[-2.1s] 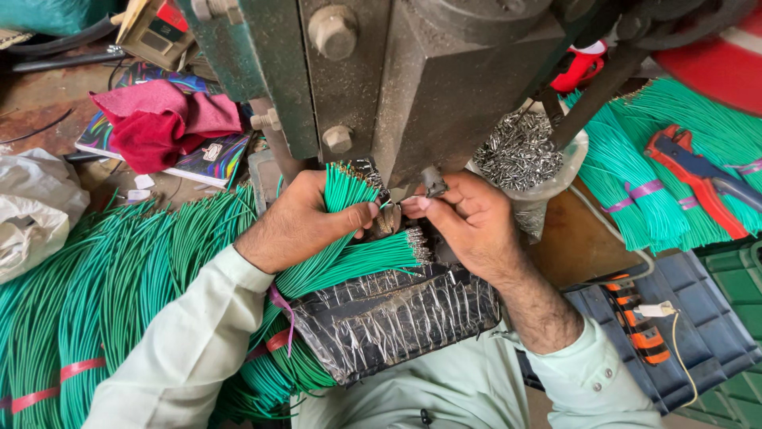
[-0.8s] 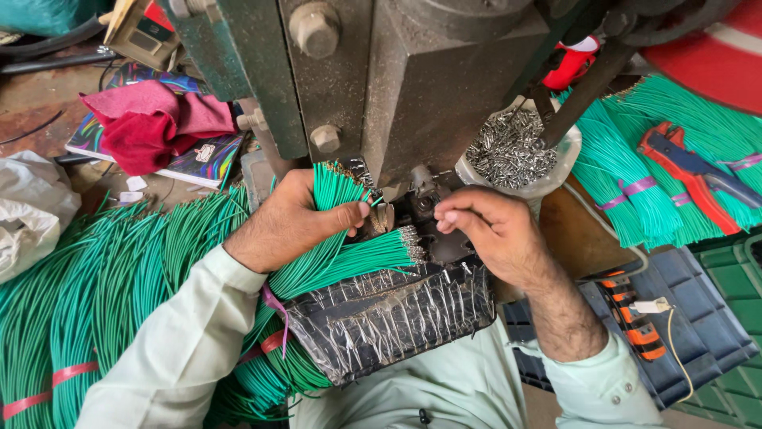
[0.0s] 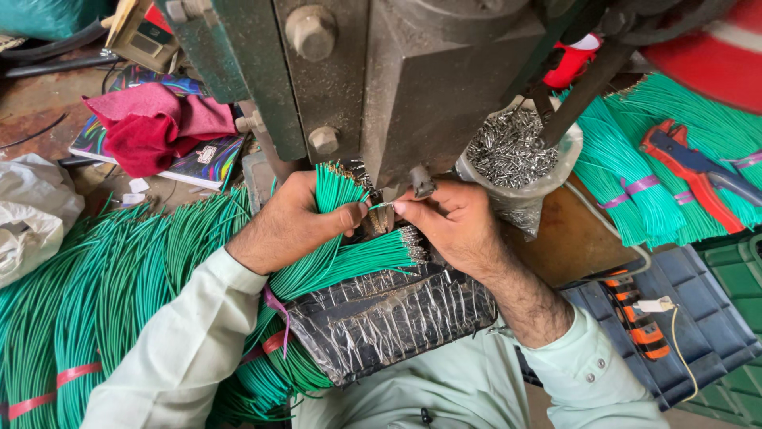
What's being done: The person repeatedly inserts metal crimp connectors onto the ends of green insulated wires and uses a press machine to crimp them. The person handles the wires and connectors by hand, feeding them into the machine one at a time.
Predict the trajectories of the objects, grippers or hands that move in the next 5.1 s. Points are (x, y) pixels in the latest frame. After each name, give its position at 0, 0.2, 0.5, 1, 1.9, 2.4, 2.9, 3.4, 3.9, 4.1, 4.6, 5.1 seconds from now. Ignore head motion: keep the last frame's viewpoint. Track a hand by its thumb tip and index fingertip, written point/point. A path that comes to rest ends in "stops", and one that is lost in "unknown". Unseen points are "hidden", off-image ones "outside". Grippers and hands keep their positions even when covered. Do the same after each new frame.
bundle of green wires: (337, 195) (338, 198) (340, 196) (333, 198) (327, 193) (332, 194) (335, 191) (335, 196) (336, 195) (336, 194) (337, 202) (375, 257)
left hand: (362, 210)/(360, 219) (367, 222)/(367, 214) (367, 221)/(366, 221) (362, 213)/(361, 219) (360, 204)/(352, 221) (355, 215)/(357, 216) (366, 216)/(367, 217) (361, 213)/(366, 214) (363, 215)/(366, 217) (362, 217)/(367, 217) (367, 229)/(367, 218) (364, 276)/(374, 234)
right hand: (403, 207)/(400, 204) (440, 240)/(432, 231) (464, 260)/(461, 250) (406, 204)/(406, 200) (403, 195)/(401, 189) (398, 205)/(397, 196) (451, 281)/(450, 267) (414, 203)/(410, 197) (406, 205)/(403, 202) (403, 206)/(401, 202) (427, 215)/(420, 207) (523, 160)/(514, 147)

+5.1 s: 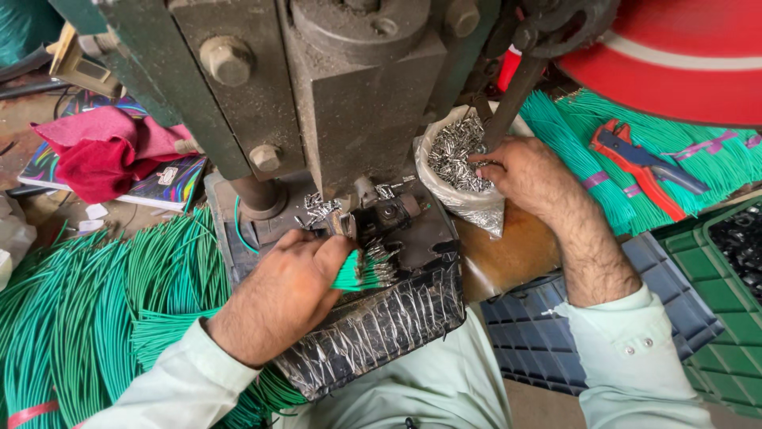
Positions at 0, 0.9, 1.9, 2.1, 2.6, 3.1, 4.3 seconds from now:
bundle of green wires: (343, 272) (309, 217) (306, 214) stops
small handful of metal connectors: (479, 167) (408, 266) stops
left hand: (333, 291)/(341, 250) (339, 239)/(336, 253) (338, 240)/(337, 247) (336, 239)/(340, 241) (336, 239)/(336, 243) (336, 233)/(333, 240) (336, 231)/(339, 237)
right hand: (485, 170)/(476, 158) (453, 240)/(438, 232) (419, 216)/(414, 207) (429, 215)/(422, 203) (394, 191)/(396, 179) (419, 202)/(410, 196) (422, 251)/(412, 242)

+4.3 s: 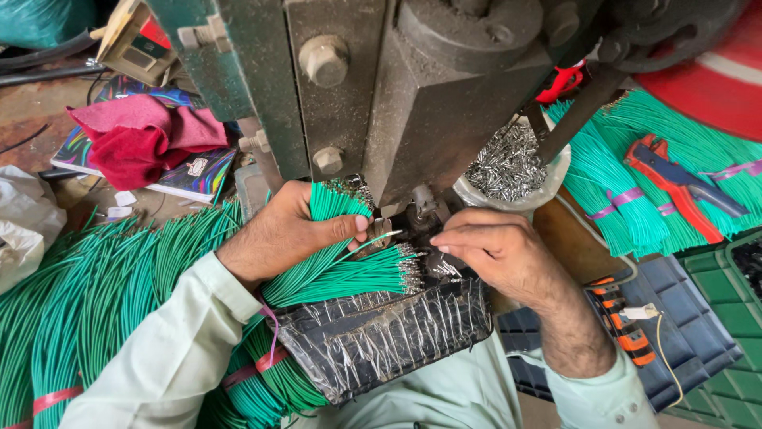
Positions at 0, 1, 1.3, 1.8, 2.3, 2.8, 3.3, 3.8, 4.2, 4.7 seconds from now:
right hand: (447, 251)/(437, 241) (398, 218)/(401, 219) (398, 218)/(399, 217) (452, 267)/(451, 258) (431, 215)/(422, 208) (402, 214)/(397, 215) (452, 255)/(452, 250) (453, 253)/(451, 248) (436, 213)/(428, 207) (396, 217)/(399, 218)

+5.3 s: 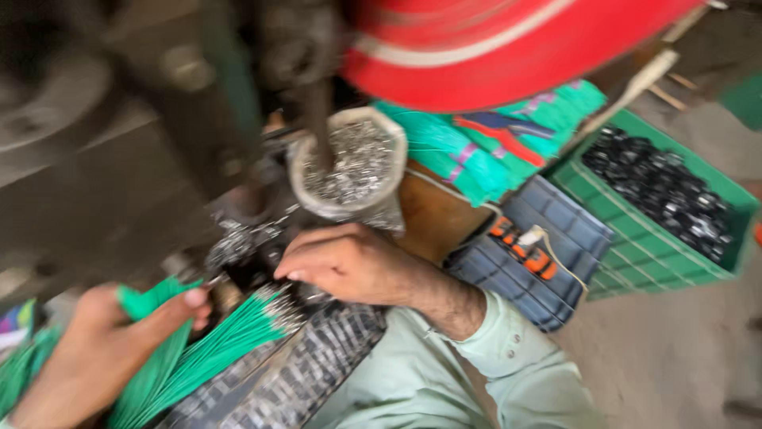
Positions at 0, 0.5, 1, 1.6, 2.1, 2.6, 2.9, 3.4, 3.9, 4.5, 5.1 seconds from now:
bundle of green wires: (152, 304) hidden hidden (280, 224) (292, 211) (289, 209) stops

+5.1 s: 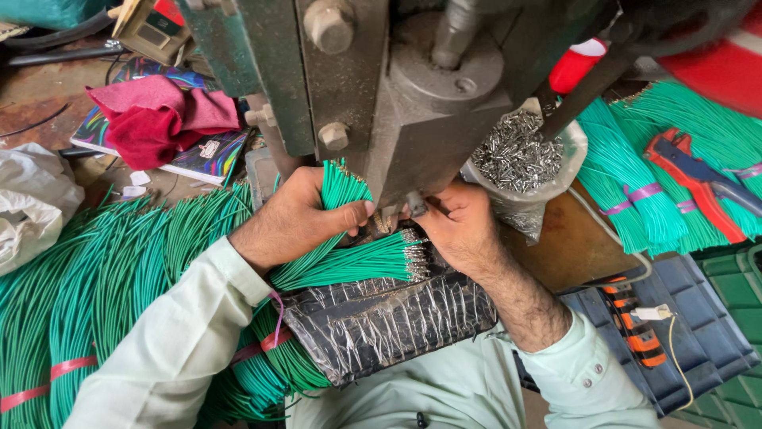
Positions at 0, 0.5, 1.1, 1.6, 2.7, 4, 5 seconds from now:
right hand: (408, 205)/(407, 201) (464, 256)/(461, 248) (408, 207)/(409, 207) (440, 199)/(432, 190) (471, 263)/(455, 250) (458, 230)/(454, 224) (436, 230)/(429, 221)

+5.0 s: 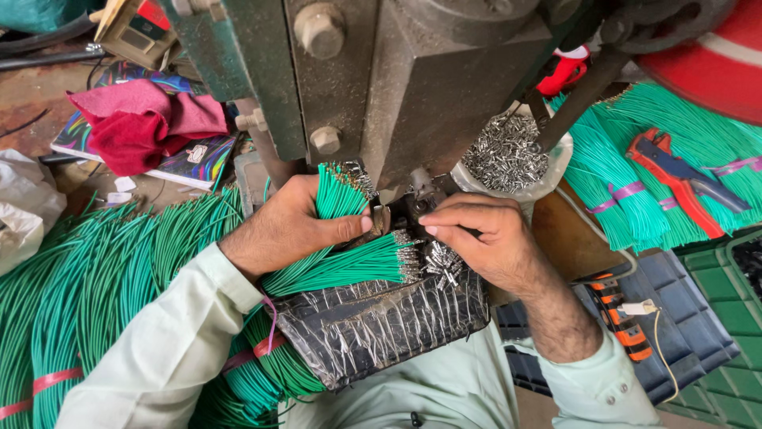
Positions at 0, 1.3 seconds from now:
right hand: (432, 234)/(426, 225) (406, 213)/(402, 205)

